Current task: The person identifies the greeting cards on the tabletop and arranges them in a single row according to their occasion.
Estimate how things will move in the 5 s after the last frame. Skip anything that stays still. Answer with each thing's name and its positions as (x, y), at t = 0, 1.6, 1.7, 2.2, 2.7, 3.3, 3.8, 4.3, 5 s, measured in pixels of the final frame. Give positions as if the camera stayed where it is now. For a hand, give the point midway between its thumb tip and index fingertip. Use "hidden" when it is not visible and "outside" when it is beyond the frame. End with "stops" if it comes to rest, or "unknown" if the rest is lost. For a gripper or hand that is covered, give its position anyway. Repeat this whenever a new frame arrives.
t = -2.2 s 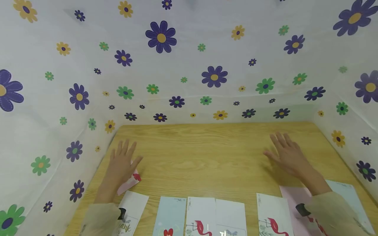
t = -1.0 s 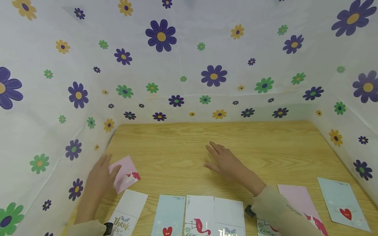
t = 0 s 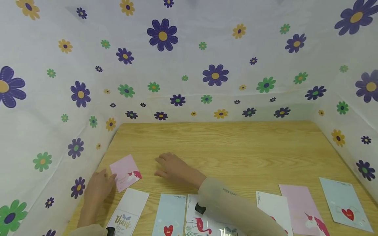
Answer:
pink unicorn greeting card: (126, 172) (124, 172) (124, 173) (123, 170) (126, 160) (134, 142) (136, 140) (136, 143) (141, 144)
right hand: (158, 164) (142, 172) (142, 172) (141, 172) (144, 167) (148, 146) (149, 142) (147, 147) (153, 150)

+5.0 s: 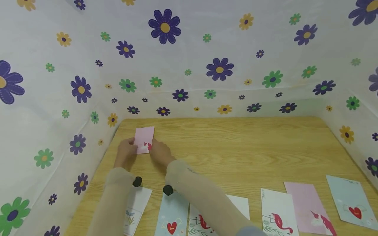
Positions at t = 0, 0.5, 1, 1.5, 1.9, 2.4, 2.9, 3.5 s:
left hand: (137, 141) (140, 141) (140, 142) (140, 142) (139, 142) (139, 142) (135, 139) (156, 134)
right hand: (155, 146) (154, 150) (154, 149) (154, 149) (154, 149) (153, 149) (153, 145) (180, 146)

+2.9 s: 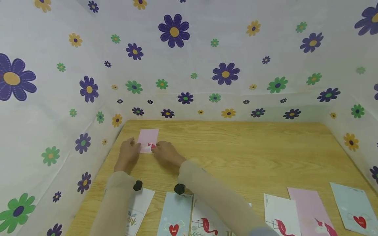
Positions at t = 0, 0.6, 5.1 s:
left hand: (139, 140) (160, 136) (296, 189)
right hand: (157, 146) (184, 148) (320, 205)

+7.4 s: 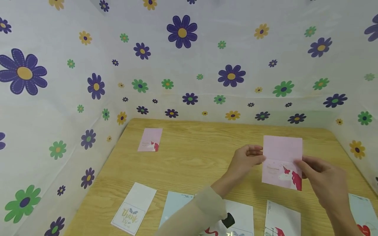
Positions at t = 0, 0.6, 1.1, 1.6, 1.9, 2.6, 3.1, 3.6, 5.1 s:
pink unicorn greeting card: (282, 162) (257, 152) (240, 148) (227, 145) (219, 145) (202, 144) (191, 145) (184, 144) (174, 142)
left hand: (263, 152) (242, 144) (227, 139) (214, 136) (207, 136) (192, 136) (183, 138) (176, 138) (167, 138)
right hand: (296, 157) (271, 149) (253, 146) (239, 144) (231, 143) (214, 142) (203, 144) (195, 142) (185, 141)

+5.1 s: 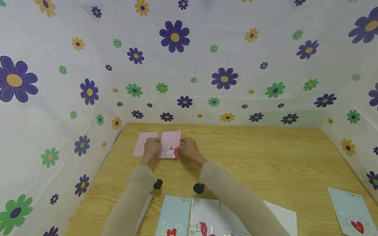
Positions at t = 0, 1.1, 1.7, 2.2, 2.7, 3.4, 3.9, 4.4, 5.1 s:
left hand: (162, 142) (162, 142) (162, 142) (161, 144) (161, 144) (163, 138) (168, 142) (170, 155) (171, 183)
right hand: (181, 144) (180, 149) (179, 146) (177, 148) (176, 148) (178, 143) (187, 147) (193, 160) (191, 185)

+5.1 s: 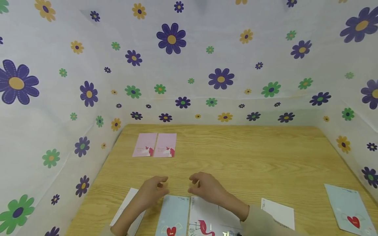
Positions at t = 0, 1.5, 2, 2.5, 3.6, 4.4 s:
left hand: (170, 183) (173, 198) stops
right hand: (190, 184) (184, 202) stops

